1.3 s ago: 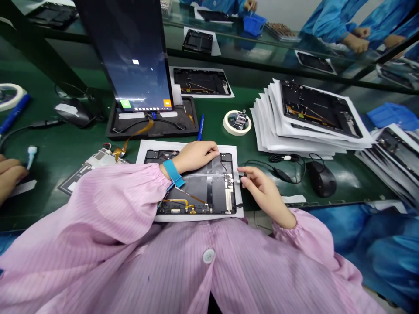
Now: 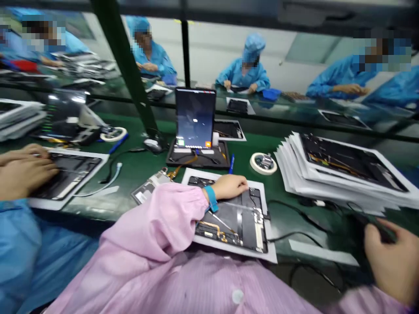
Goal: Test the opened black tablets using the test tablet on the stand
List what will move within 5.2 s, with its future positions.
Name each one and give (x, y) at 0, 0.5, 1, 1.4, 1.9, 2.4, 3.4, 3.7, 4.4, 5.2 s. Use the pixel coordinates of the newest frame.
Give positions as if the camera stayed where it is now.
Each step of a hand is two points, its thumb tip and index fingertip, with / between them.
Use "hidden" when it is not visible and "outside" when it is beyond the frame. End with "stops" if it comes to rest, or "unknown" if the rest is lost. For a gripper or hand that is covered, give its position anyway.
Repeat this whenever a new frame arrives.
blue pen: (232, 163) (232, 163) (232, 163) (232, 163) (231, 166) (322, 176) (283, 208) (284, 198) (235, 163) (235, 163)
left hand: (247, 187)/(245, 188) (248, 187)/(245, 187) (248, 187)/(246, 188) (247, 187)/(245, 188) (208, 138)/(210, 139) (181, 142)/(176, 141) (201, 198)/(197, 198) (200, 196)/(199, 199) (209, 173)/(207, 176) (210, 170)/(208, 172)

